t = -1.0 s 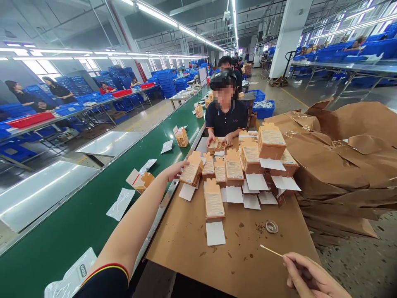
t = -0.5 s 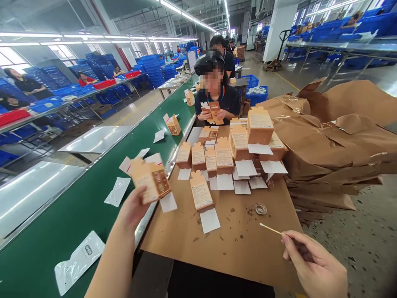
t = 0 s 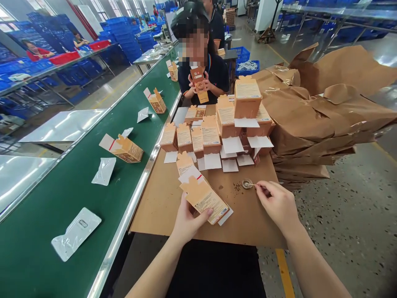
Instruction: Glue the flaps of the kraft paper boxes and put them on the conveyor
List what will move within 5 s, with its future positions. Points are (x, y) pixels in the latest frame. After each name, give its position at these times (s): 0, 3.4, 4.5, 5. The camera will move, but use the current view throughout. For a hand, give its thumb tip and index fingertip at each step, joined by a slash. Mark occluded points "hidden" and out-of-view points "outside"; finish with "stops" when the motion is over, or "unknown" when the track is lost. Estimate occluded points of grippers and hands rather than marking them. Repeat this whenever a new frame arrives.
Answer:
cotton swab: (254, 185) (264, 192) (206, 201) (229, 204)
kraft paper box: (205, 199) (123, 156) stops
kraft paper box: (185, 166) (178, 184) (181, 185) (193, 190)
left hand: (210, 207)/(199, 191) (190, 188)/(181, 177) (198, 193)/(187, 180) (203, 202)/(189, 187)
right hand: (258, 183)/(256, 190) (275, 196)/(273, 200) (211, 199)/(209, 207) (238, 205)/(234, 211)

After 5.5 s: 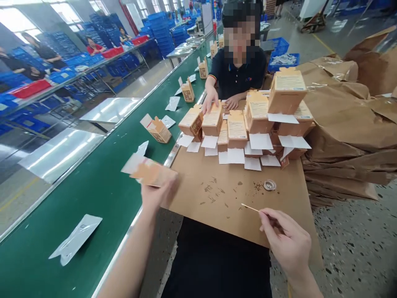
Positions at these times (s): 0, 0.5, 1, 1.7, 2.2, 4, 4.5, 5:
cotton swab: (251, 208) (258, 202) (261, 202) (277, 187) (227, 202) (251, 203) (264, 198) (280, 193)
kraft paper box: (152, 174) (174, 105) stops
kraft paper box: (192, 121) (192, 121) (196, 141) (205, 179) (210, 175) (125, 173) (167, 110) (167, 110)
kraft paper box: hidden hidden hidden hidden hidden (197, 119) (197, 119) (200, 139)
left hand: (176, 178)/(162, 172) (138, 185)/(113, 187) unknown
right hand: (262, 212)/(258, 218) (268, 206)/(268, 212) (272, 208)/(269, 211) (287, 188)/(282, 193) (233, 201)/(227, 209) (260, 207)/(260, 211) unknown

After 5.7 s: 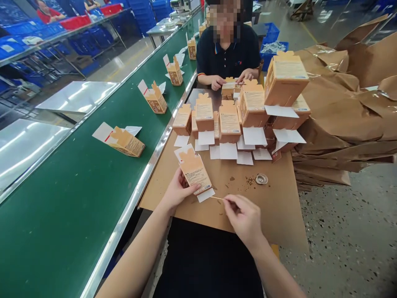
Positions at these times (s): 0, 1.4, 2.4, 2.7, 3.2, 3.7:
cotton swab: (218, 199) (244, 207) (270, 203) (281, 195) (271, 182) (216, 202)
kraft paper box: (195, 171) (123, 179) (116, 152) stops
kraft paper box: (204, 112) (204, 112) (204, 112) (202, 132) (199, 175) (197, 176)
left hand: (201, 185)/(191, 170) (146, 185)/(119, 179) (190, 106)/(188, 112) unknown
right hand: (230, 198)/(225, 205) (256, 211)/(253, 218) (284, 211)/(280, 214) (296, 203)/(288, 207) (277, 186)/(271, 190) (220, 201)/(216, 209)

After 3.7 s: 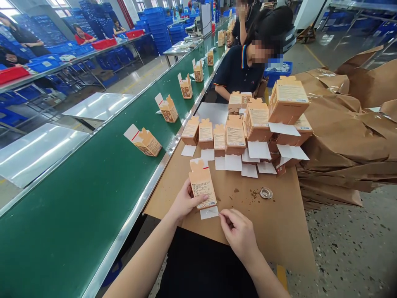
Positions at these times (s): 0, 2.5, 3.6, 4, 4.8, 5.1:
cotton swab: (219, 214) (278, 204) (218, 205) (237, 216) (248, 220) (262, 215)
kraft paper box: (202, 185) (154, 133) stops
kraft paper box: (190, 131) (179, 175) (201, 180) (207, 192) (104, 182) (123, 168)
left hand: (209, 196)/(201, 182) (192, 189)/(186, 176) (211, 197)/(204, 185) (212, 205)/(203, 188) (141, 183)/(120, 179) unknown
right hand: (224, 212)/(219, 221) (293, 211)/(290, 213) (221, 204)/(216, 210) (247, 218)/(243, 223) (257, 225)/(256, 230) (273, 222)/(272, 227)

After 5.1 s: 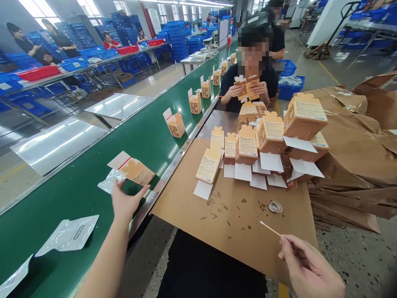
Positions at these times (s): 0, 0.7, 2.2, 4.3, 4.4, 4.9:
cotton swab: (271, 229) (282, 210) (276, 238) (304, 228) (296, 219) (282, 214)
kraft paper box: (209, 165) (206, 180) (239, 210) (172, 156) stops
kraft paper box: hidden hidden (208, 138) (194, 140) (199, 147) (234, 191)
right hand: (283, 238)/(281, 243) (291, 211)/(286, 216) (287, 246)/(282, 250) (323, 240)/(313, 244) (314, 228)/(304, 231) (288, 217)/(281, 221)

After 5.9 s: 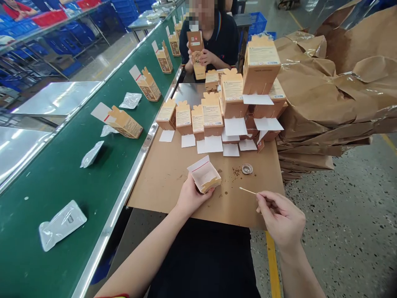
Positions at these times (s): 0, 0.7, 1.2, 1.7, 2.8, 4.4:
cotton swab: (249, 191) (238, 186) (248, 181) (259, 175) (217, 186) hidden
kraft paper box: (205, 175) (77, 169) (67, 141) stops
kraft paper box: (166, 114) (166, 114) (166, 114) hidden (193, 166) (82, 162)
left hand: (212, 190)/(203, 174) (123, 173)/(99, 172) (129, 141)/(120, 141) unknown
right hand: (259, 195)/(254, 200) (246, 189)/(248, 193) unknown

